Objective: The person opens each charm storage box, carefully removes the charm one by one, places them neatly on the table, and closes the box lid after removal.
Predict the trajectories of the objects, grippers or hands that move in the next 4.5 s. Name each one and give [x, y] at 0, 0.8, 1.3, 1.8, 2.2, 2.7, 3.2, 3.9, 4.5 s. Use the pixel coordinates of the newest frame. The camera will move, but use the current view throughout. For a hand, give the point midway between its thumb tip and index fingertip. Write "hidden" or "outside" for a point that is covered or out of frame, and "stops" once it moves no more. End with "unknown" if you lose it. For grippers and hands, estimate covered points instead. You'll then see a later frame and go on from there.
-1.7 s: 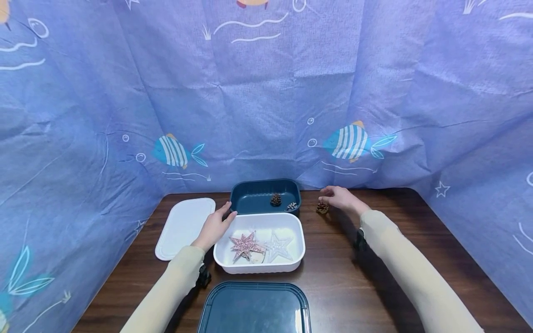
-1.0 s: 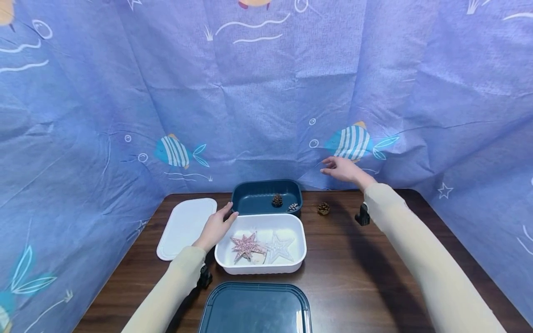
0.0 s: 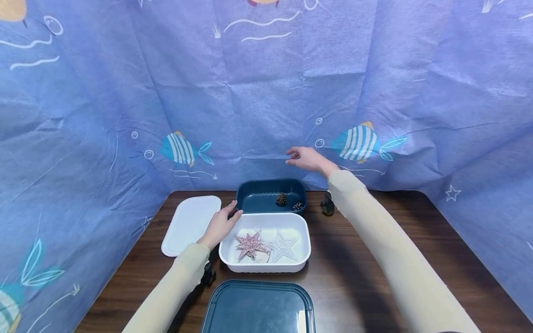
dark brown pine cone: [281, 200] [281, 200] [281, 200] [281, 200] [278, 199] [278, 197] [285, 189] [312, 164] [340, 146]
right hand: [286, 158] [278, 175] [276, 187] [276, 197] [276, 201] [275, 200] [282, 189] [310, 164] [336, 147]

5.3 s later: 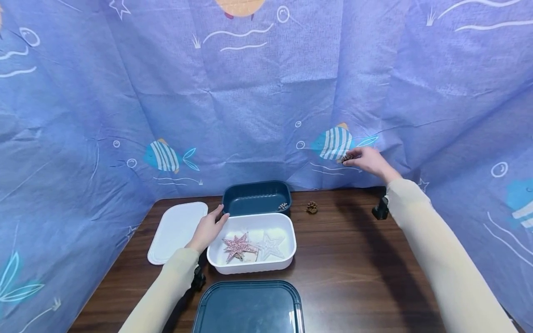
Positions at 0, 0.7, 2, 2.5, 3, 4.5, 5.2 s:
dark brown pine cone: [350, 156] [340, 190] [335, 206] stops
right hand: [346, 158] [335, 192] [335, 203] [333, 204] [337, 204] [304, 174] [283, 177]

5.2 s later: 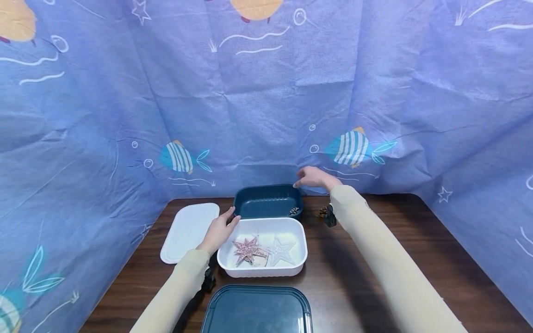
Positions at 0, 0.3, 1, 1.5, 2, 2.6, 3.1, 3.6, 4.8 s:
white-tipped pine cone: [294, 211] [294, 211] [294, 211] [294, 213] [283, 213] [277, 212] [277, 212] [279, 198] [323, 164]
right hand: [296, 180] [292, 189] [284, 202] [287, 214] [292, 209] [280, 212] [280, 212] [282, 200] [328, 164]

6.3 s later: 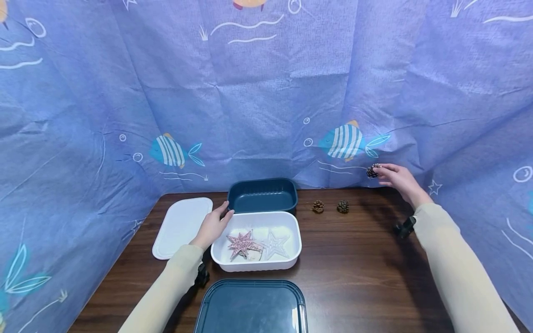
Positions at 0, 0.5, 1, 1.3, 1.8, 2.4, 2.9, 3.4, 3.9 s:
white-tipped pine cone: [373, 171] [373, 191] [367, 201] [365, 203] [369, 205] stops
right hand: [378, 167] [377, 186] [373, 196] [370, 200] [374, 200] [372, 203] [374, 203] [375, 203] [378, 197]

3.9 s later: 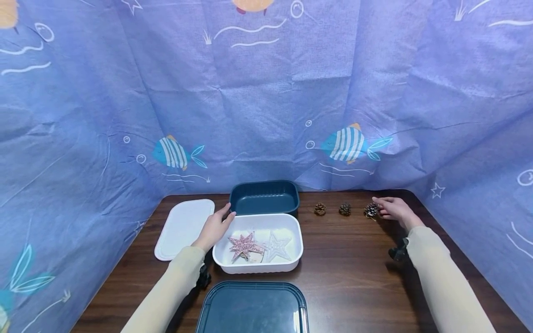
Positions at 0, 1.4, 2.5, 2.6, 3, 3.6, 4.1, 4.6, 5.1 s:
right hand: [380, 200] [302, 163] [243, 219] [243, 223] [240, 234] [251, 250] [250, 252] [252, 253] [255, 251]

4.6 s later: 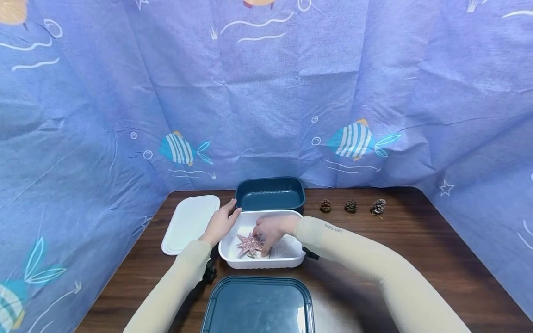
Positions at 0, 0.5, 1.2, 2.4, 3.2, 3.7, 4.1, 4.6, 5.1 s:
pink glitter star ornament: [249, 244] [253, 247] [247, 223] [299, 193] [322, 216] [326, 230] [328, 232] stops
right hand: [257, 249] [260, 248] [253, 225] [304, 194] [329, 219] [334, 233] [334, 236] [333, 231] [311, 204]

